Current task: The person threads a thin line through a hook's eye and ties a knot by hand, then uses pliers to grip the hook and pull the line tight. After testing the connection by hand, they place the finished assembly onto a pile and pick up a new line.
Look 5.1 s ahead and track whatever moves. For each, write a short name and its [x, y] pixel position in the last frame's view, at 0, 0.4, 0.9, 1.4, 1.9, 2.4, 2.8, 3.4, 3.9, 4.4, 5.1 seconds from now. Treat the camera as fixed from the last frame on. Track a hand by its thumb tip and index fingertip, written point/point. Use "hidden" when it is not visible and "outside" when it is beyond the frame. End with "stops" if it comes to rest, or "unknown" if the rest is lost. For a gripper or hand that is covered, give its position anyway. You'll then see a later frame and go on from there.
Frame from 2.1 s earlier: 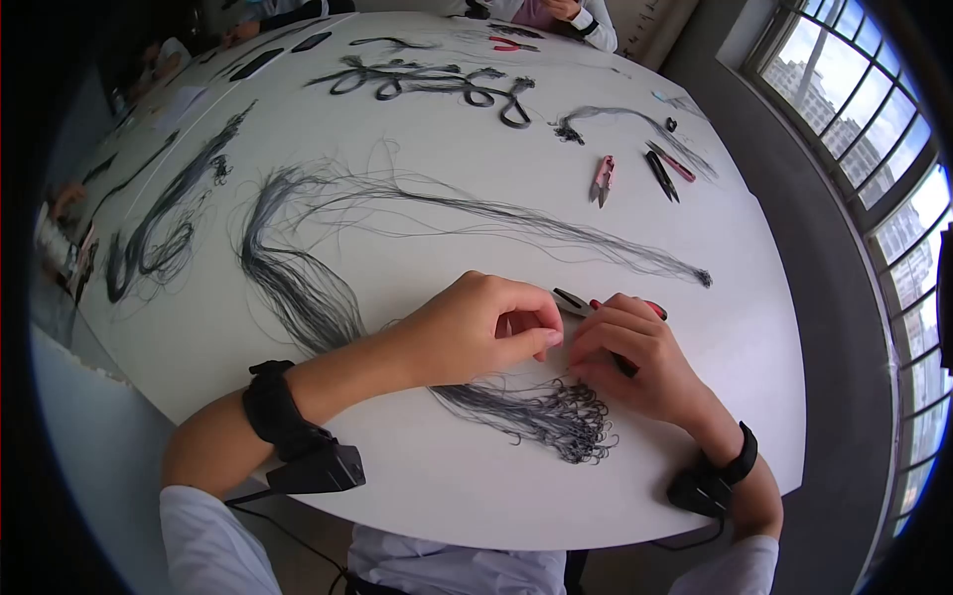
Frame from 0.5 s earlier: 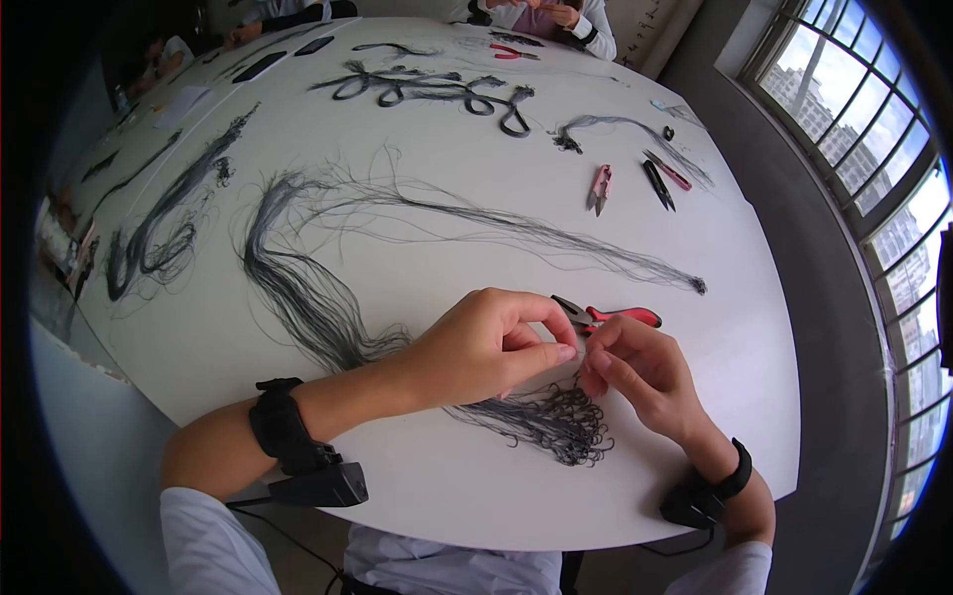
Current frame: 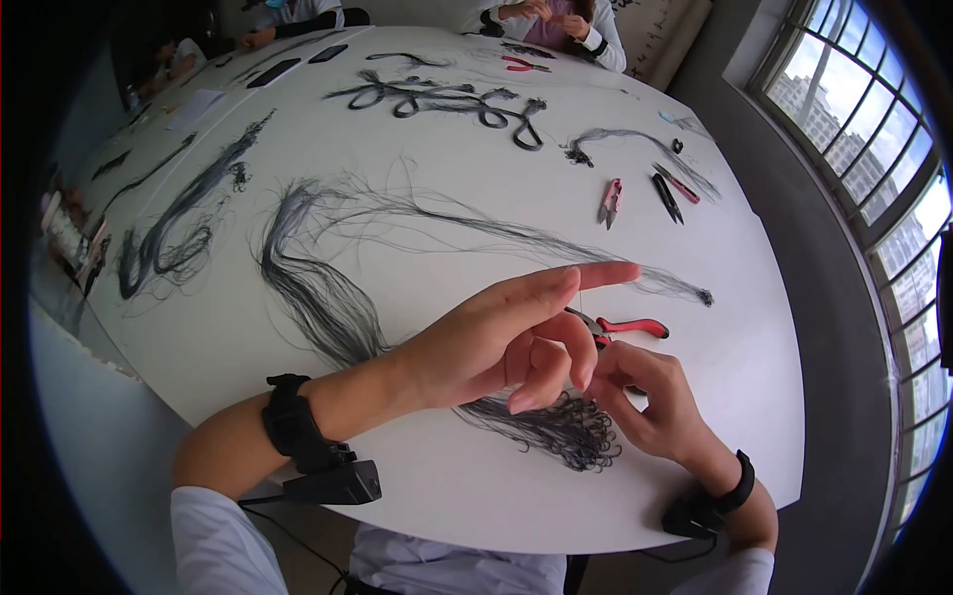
fishing hook with thin line: [591, 378] [604, 361] [623, 334] [615, 339] [608, 344] [601, 348] [631, 348] [607, 369] [590, 383] [603, 388] [599, 381]
left hand: [578, 282]/[641, 321] [559, 269]/[595, 251] [613, 336]/[586, 454] [578, 261]/[674, 367] [595, 348]/[625, 325] [601, 336]/[608, 359] [615, 356]/[582, 452] [556, 232]/[653, 278] [584, 369]/[575, 413] [592, 399]/[587, 438] [594, 391]/[590, 429]
right hand: [601, 380]/[603, 382] [566, 511]/[570, 513] [692, 402]/[672, 406] [615, 376]/[609, 373] [569, 447]/[561, 440] [575, 437]/[574, 429] [693, 362]/[684, 360] [632, 346]/[630, 344] [612, 401]/[604, 389] [613, 398]/[616, 381] [609, 392]/[617, 375]

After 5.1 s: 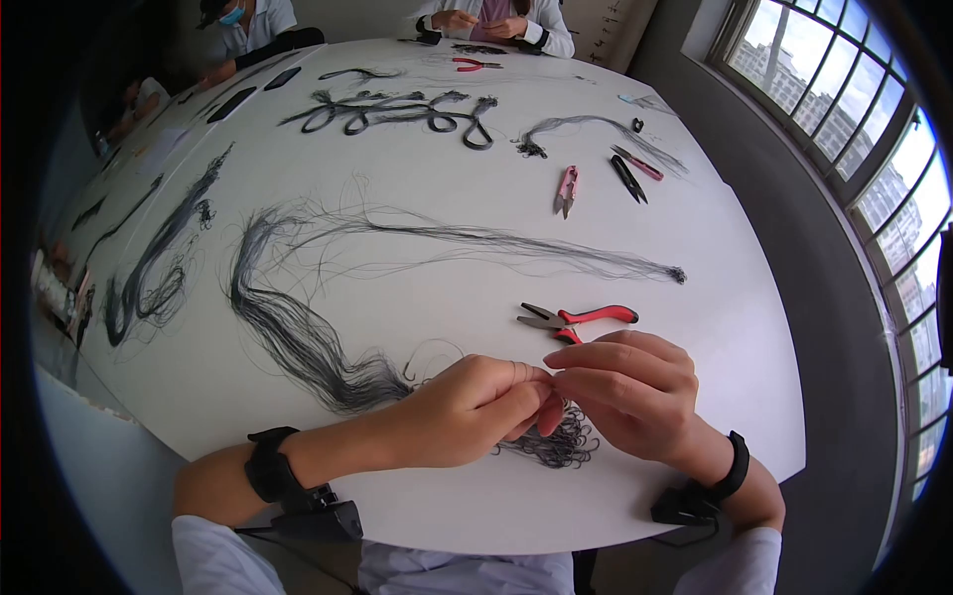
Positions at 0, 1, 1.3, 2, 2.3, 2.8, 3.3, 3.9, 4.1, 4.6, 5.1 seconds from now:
red and black pliers: [566, 323] [572, 325] [568, 325] [573, 341] [573, 347] [574, 353] [573, 343] [573, 335] stops
fishing hook with thin line: [552, 378] [553, 368] [541, 343] [522, 328] [518, 328] [523, 335] [525, 330] [525, 320] stops
left hand: [547, 389]/[551, 427] [539, 374]/[499, 408] [526, 345]/[498, 386] [513, 331]/[515, 380] [513, 333]/[519, 383] [521, 337]/[529, 388] [521, 331]/[525, 375] [512, 333]/[521, 370] [515, 322]/[517, 366] [515, 320]/[515, 363] unknown
right hand: [566, 388]/[567, 371] [589, 344]/[601, 330] [578, 358]/[604, 342] [571, 370]/[587, 351] [569, 373]/[588, 355] [571, 378]/[594, 368] [573, 366]/[599, 370] [573, 353]/[601, 364] [574, 352]/[603, 362] [568, 345]/[596, 355] [576, 348]/[605, 361]

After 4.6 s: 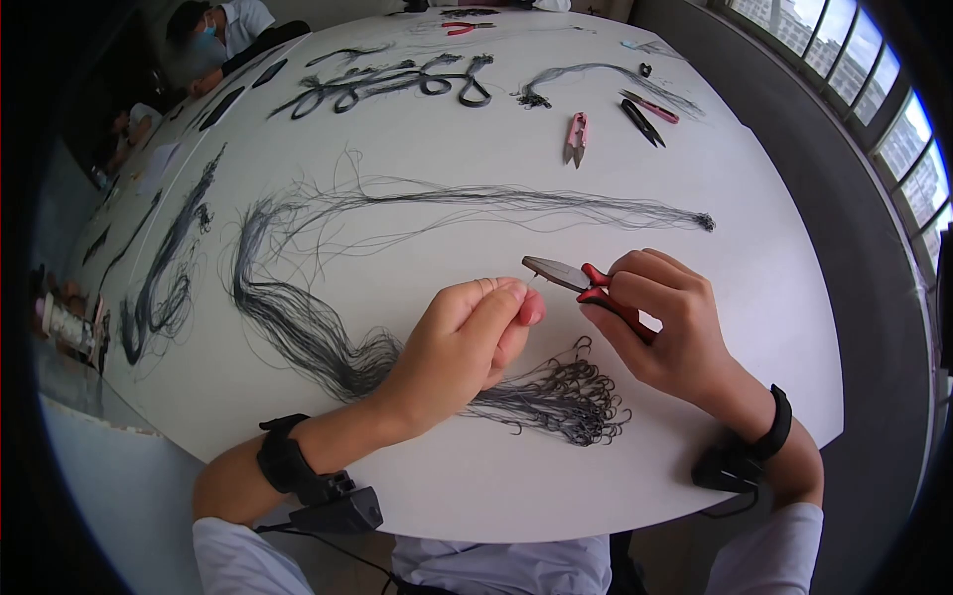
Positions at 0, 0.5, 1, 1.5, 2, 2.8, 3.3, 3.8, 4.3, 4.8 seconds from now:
fishing hook with thin line: [536, 275] [541, 275] [560, 313] [582, 350] [582, 351] [576, 350] [576, 349] [580, 345] [580, 349] [575, 359]
right hand: [588, 307]/[621, 316] [597, 310]/[632, 322] [593, 321]/[613, 314] [607, 354]/[594, 376] [607, 340]/[591, 378] [593, 358]/[591, 366] [598, 352]/[599, 348] [605, 353]/[601, 370] [597, 354]/[592, 383] [604, 359]/[599, 357]

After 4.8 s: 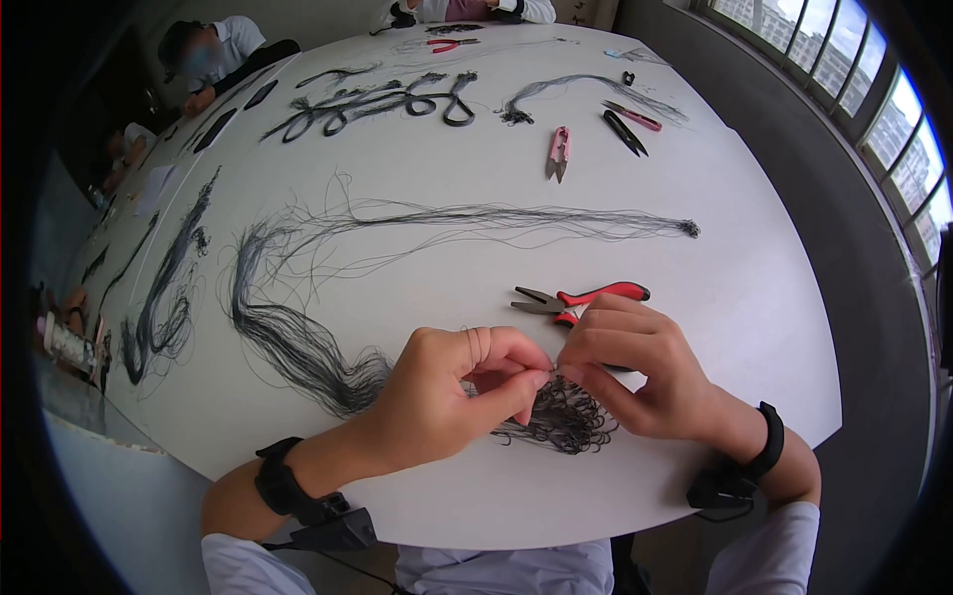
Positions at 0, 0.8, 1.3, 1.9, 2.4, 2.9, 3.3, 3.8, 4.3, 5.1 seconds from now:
fishing hook with thin line: [554, 370] [559, 364] [550, 379] [558, 371] [553, 368] [550, 372] [547, 368] [547, 366] [543, 366] [522, 326]
left hand: [534, 383]/[543, 377] [519, 383]/[539, 371] [528, 399]/[528, 384] [539, 374]/[551, 392] [532, 375]/[546, 381] [538, 374]/[545, 380] [531, 370]/[540, 373] [529, 369]/[537, 372] [533, 374]/[540, 375] [506, 338]/[517, 348]
right hand: [583, 370]/[577, 368] [571, 373]/[575, 405] [574, 385]/[573, 379] [582, 368]/[577, 367] [575, 367]/[573, 361] [570, 375]/[573, 366] [570, 370]/[567, 357] [567, 371]/[569, 360] [563, 373]/[563, 362] [582, 325]/[598, 315]

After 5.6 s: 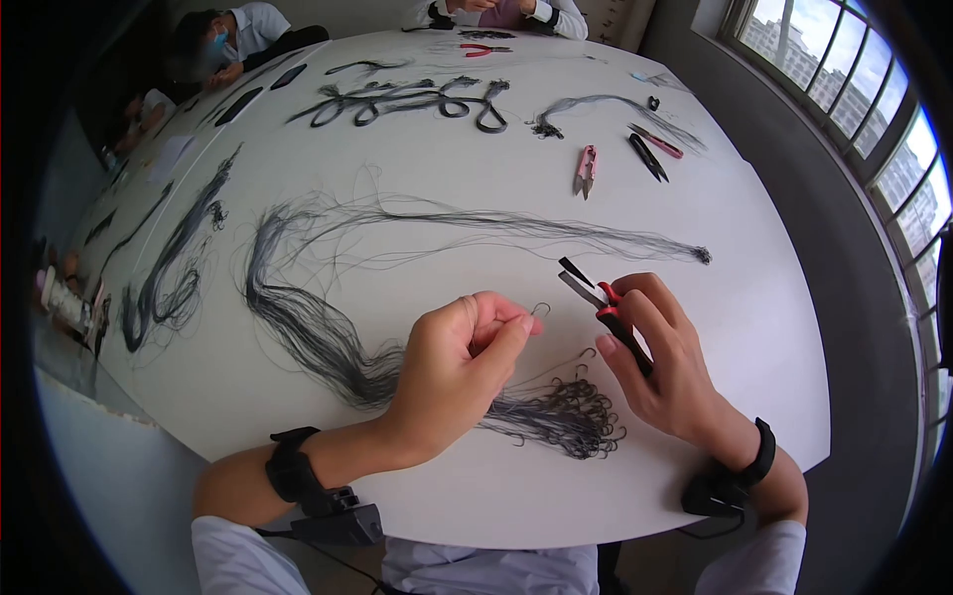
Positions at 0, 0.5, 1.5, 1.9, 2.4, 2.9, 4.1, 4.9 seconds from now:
red and black pliers: [609, 306] [592, 334] [595, 334] [601, 327] [595, 338] [595, 328] [588, 335] [608, 346]
fishing hook with thin line: [539, 309] [537, 311] [541, 316] [539, 307] [539, 315] [557, 325] [542, 317] [573, 370]
left hand: [525, 322]/[534, 334] [530, 321]/[541, 333] [534, 316]/[544, 331] [528, 311]/[537, 326] [532, 321]/[548, 329] [536, 324]/[548, 337] [530, 321]/[539, 334] [558, 366]/[560, 387]
right hand: [600, 343]/[616, 322] [585, 361]/[606, 354] [595, 353]/[611, 358] [594, 358]/[612, 347] [587, 361]/[608, 358] [596, 352]/[609, 365] [586, 354]/[605, 328] [593, 374]/[583, 365]

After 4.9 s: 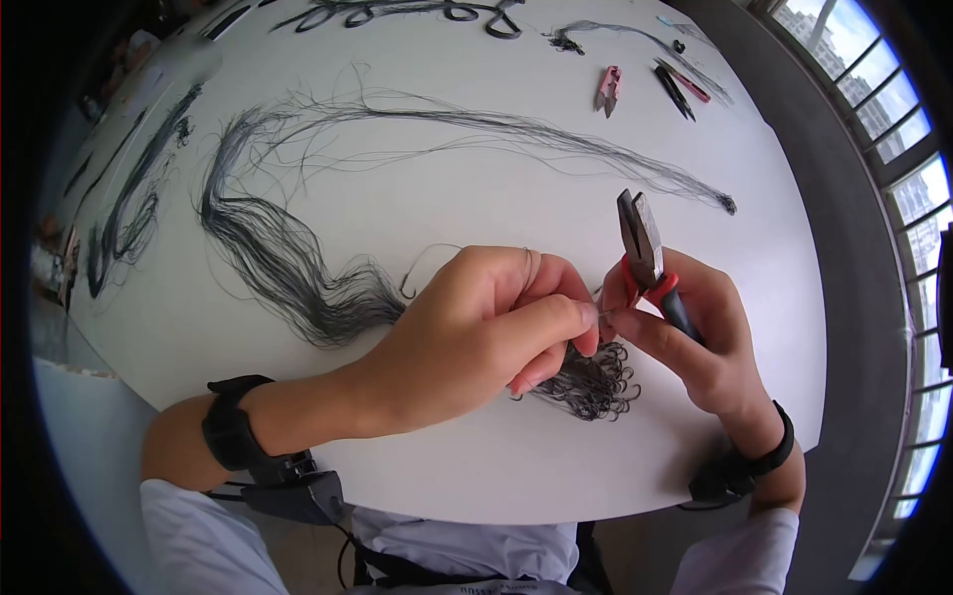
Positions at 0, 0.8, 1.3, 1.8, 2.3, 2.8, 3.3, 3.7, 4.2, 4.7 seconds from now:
red and black pliers: [654, 286] [649, 269] [646, 266] [641, 271] [632, 256] [636, 254] [629, 241] [660, 236] stops
fishing hook with thin line: [602, 312] [592, 238] [590, 233] [581, 235] [565, 229] [569, 229] [607, 278] [621, 325] [620, 315] [623, 312]
left hand: [586, 305]/[583, 333] [567, 249]/[585, 274] [571, 242]/[586, 280] [561, 238]/[576, 272] [553, 229]/[563, 264] [544, 230]/[550, 262] [574, 285]/[569, 321] [598, 337]/[599, 355] [584, 321]/[606, 310] [589, 320]/[606, 309]
right hand: [626, 320]/[612, 306] [622, 291]/[641, 251] [614, 290]/[641, 249] [612, 299]/[640, 276] [607, 287]/[630, 278] [615, 281]/[639, 265] [629, 265]/[639, 224] [642, 333]/[617, 365] [647, 328]/[632, 358] [643, 336]/[643, 328]

